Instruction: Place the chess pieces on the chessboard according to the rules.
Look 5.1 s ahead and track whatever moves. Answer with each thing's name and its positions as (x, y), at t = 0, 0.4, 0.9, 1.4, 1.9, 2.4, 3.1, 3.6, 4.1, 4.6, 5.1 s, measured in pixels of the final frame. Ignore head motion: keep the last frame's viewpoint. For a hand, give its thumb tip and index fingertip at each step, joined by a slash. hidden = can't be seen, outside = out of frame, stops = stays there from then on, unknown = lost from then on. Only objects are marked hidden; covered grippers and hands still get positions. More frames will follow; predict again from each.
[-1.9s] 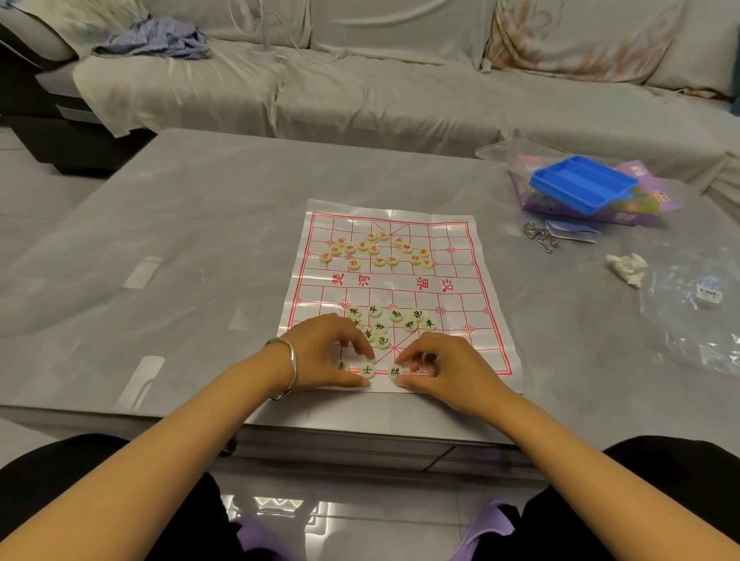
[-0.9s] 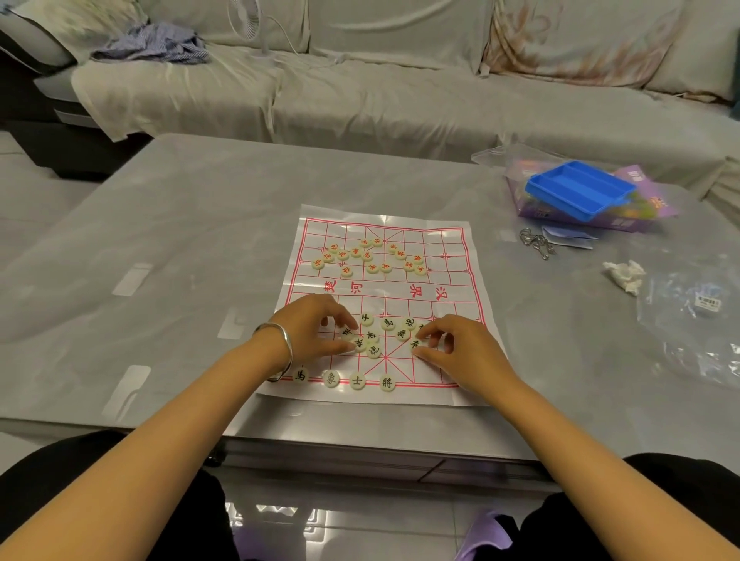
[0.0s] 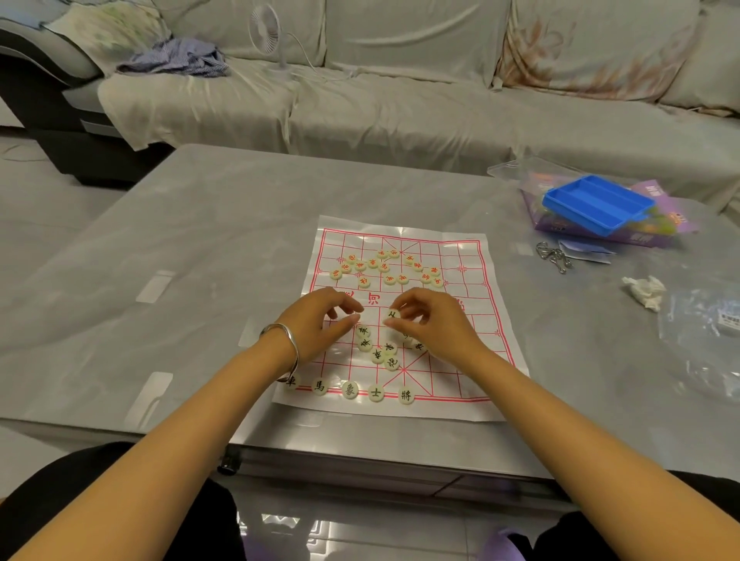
black advisor chess piece: (393, 315) (440, 393) (436, 393) stops
black elephant chess piece: (422, 347) (422, 347) (422, 347) (422, 347) (422, 347) (438, 344) (463, 402) stops
black soldier chess piece: (364, 333) (364, 333) (364, 333) (364, 333) (364, 333) (364, 333) (364, 333) (364, 333) (364, 332) (363, 331) (386, 335)
left hand: (358, 314)/(363, 305) (408, 393)/(408, 369) (394, 357)/(391, 337) (363, 316)/(365, 315) (372, 351)/(377, 333) (387, 333)/(391, 328) (396, 328)/(398, 326) (365, 314)/(369, 311) (370, 356)/(374, 336) (360, 332)/(366, 319) (383, 337)/(389, 323)
right hand: (384, 320)/(389, 309) (433, 389)/(432, 381) (431, 394)/(428, 377) (430, 395)/(422, 373) (432, 343)/(432, 331) (435, 348)/(436, 335) (463, 405)/(459, 390) (456, 388)/(457, 363) (426, 343)/(423, 335) (426, 349)/(410, 329) (413, 332)/(411, 317)

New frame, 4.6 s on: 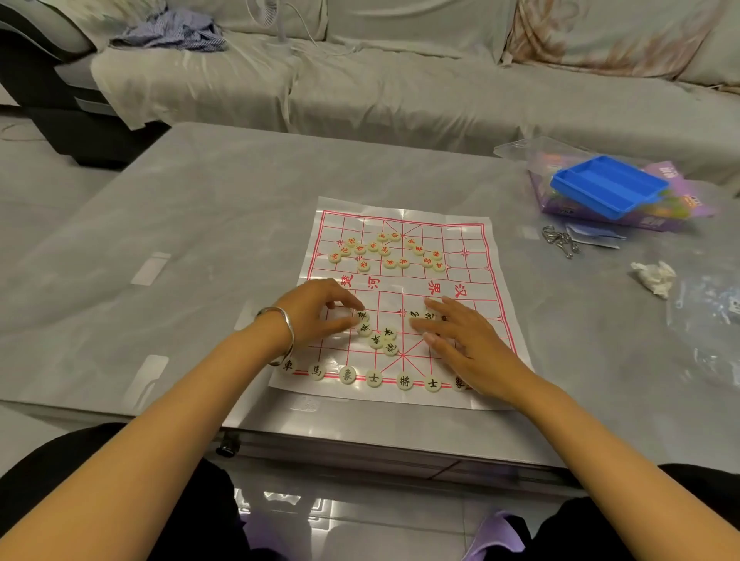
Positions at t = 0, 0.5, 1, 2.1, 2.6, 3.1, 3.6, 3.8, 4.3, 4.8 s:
black horse chess piece: (415, 315) (418, 315) (495, 376) (489, 386) stops
black chariot chess piece: (390, 334) (390, 334) (390, 334) (390, 334) (390, 334) (406, 337) (422, 339) (477, 335) (519, 389) (520, 388)
black soldier chess piece: (362, 316) (385, 320) (399, 312) stops
left hand: (358, 317)/(365, 303) (381, 322)/(388, 308) (393, 318)/(401, 311) (367, 309)/(374, 302) (361, 314)/(366, 313) (362, 318)/(368, 314) (369, 314)/(378, 296) (397, 319)/(406, 306) (470, 407)/(483, 368) (488, 426)/(504, 373)
right hand: (426, 335)/(409, 314) (413, 317)/(411, 302) (484, 380)/(490, 364) (455, 386)/(454, 372) (436, 342)/(424, 318) (407, 343)/(386, 323) (413, 339)/(415, 322) (471, 339)/(468, 317) (518, 395)/(513, 373) (517, 395)/(513, 375)

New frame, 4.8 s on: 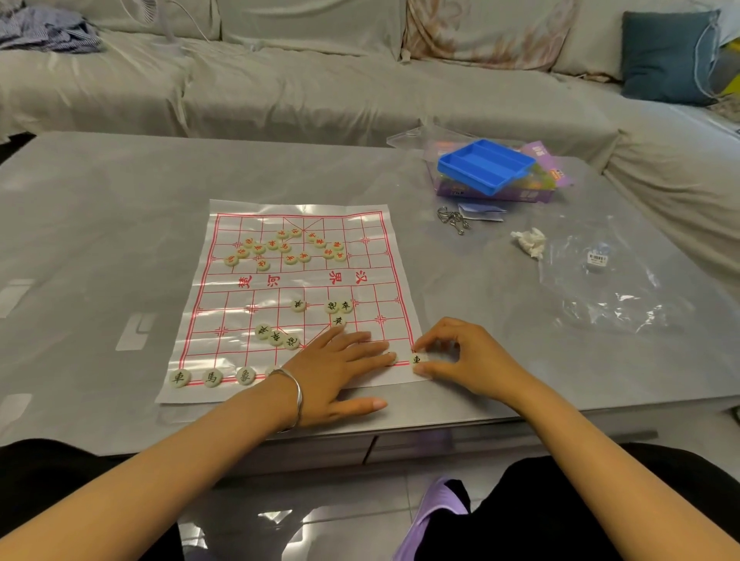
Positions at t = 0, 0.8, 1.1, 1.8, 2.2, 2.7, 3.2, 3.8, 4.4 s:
black soldier chess piece: (346, 307) (346, 307) (346, 307) (346, 308) (393, 298) (401, 298) hidden hidden hidden
black soldier chess piece: (298, 305) (298, 305) (298, 305) (300, 304) (304, 305) (312, 292) (334, 286) (361, 297) (351, 302)
left hand: (381, 399)/(399, 347) (339, 332)/(346, 300) (274, 303)/(279, 286) (294, 299)/(307, 285) (304, 309)/(313, 295) (319, 297)/(315, 284) (341, 294)/(323, 275) (300, 264)/(293, 252) (302, 277)/(299, 272)
right hand: (415, 365)/(411, 348) (393, 339)/(388, 318) (354, 318)/(348, 296) (339, 310)/(336, 298) (386, 285)/(385, 286) (394, 298)/(396, 286) (337, 280)/(336, 277) (356, 296)/(354, 284) (323, 305)/(326, 293)

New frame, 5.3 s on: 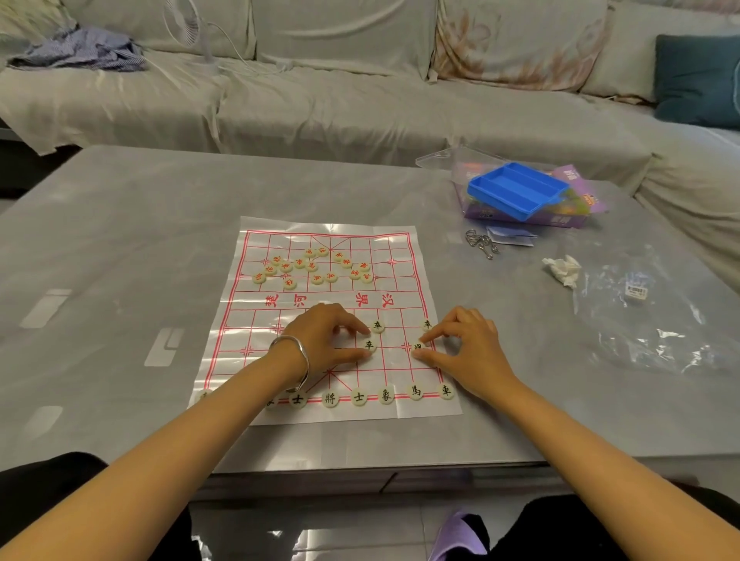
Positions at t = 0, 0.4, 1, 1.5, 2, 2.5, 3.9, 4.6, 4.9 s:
black soldier chess piece: (369, 345) (369, 345) (324, 319) (329, 325) stops
black soldier chess piece: (288, 352) (288, 352) (288, 352) (287, 353) (287, 354) (267, 341) (274, 327) hidden hidden
black soldier chess piece: (302, 360) (302, 360) (302, 360) (302, 360) (302, 360) (299, 350) (301, 344) (237, 314) (231, 322)
left hand: (373, 349)/(371, 330) (374, 348)/(370, 331) (326, 324)/(323, 310) (334, 329)/(329, 313) (285, 362)/(294, 338) (275, 351)/(275, 317) (279, 331)/(278, 314) (215, 345)/(219, 302) (213, 350)/(217, 303)
right hand: (410, 348)/(418, 335) (399, 344)/(408, 329) (375, 317)/(379, 306) (360, 306)/(362, 302) (308, 357)/(308, 344) (286, 350)/(292, 337) (288, 342)/(299, 328) (225, 311)/(233, 300) (222, 321)/(232, 306)

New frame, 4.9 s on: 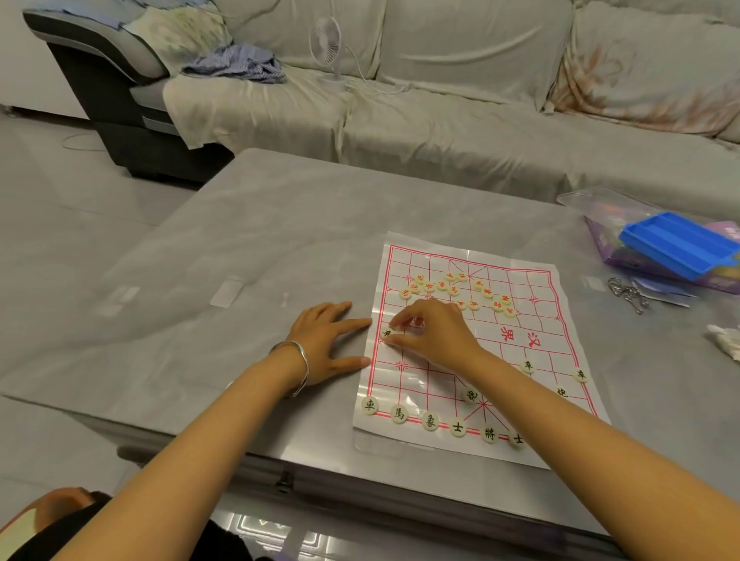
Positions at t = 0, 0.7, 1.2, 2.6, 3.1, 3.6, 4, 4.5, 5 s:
black cannon chess piece: (472, 396) (472, 396) (471, 395) (421, 325) (411, 330) (408, 362) (402, 366) (408, 367) (408, 367)
left hand: (369, 358)/(370, 313) (382, 346)/(383, 322) (386, 343)/(381, 325) (419, 319)/(428, 328) (406, 321)/(414, 334) (390, 343)/(387, 313) (388, 336)/(382, 307) (409, 315)/(403, 288) (442, 318)/(434, 274)
right hand: (382, 332)/(387, 319) (426, 310)/(422, 302) (467, 401)/(455, 384) (416, 324)/(409, 307) (406, 332)/(403, 313) (403, 363)/(401, 346) (400, 364)/(398, 351) (443, 335)/(441, 321) (517, 307)/(512, 280)

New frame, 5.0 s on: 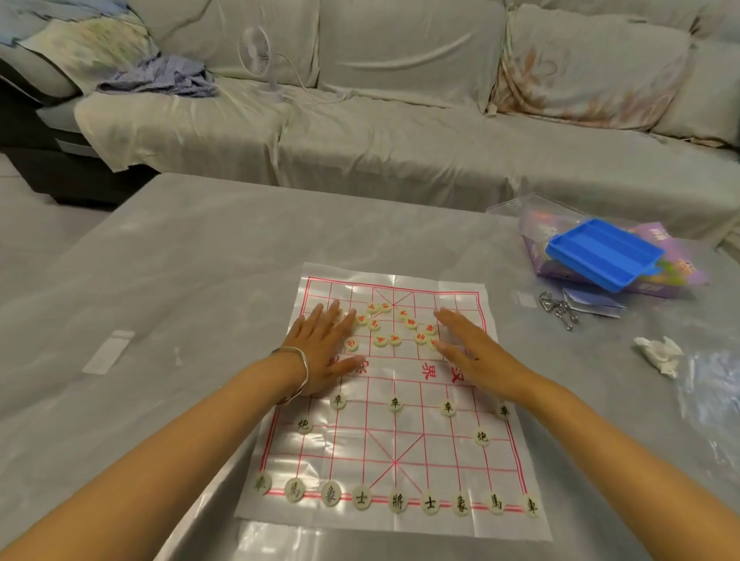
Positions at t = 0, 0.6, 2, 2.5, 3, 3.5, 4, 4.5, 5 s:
red-lettered round chess piece: hidden hidden (338, 332) (338, 332) (336, 318) (334, 304) (309, 336) (337, 348) (325, 336)
left hand: (359, 358)/(352, 307) (381, 341)/(359, 281) (307, 333)/(306, 298) (306, 331)/(306, 299) (350, 323)/(350, 306) (339, 305)/(333, 299) (320, 341)/(314, 327) (340, 355)/(337, 330) (329, 343)/(323, 320)
right hand: (434, 342)/(433, 308) (437, 334)/(437, 300) (364, 333)/(371, 324) (380, 335)/(379, 330) (378, 321)/(370, 307) (388, 312)/(380, 305) (351, 347)/(341, 314) (379, 320)/(371, 297) (384, 314)/(375, 294)

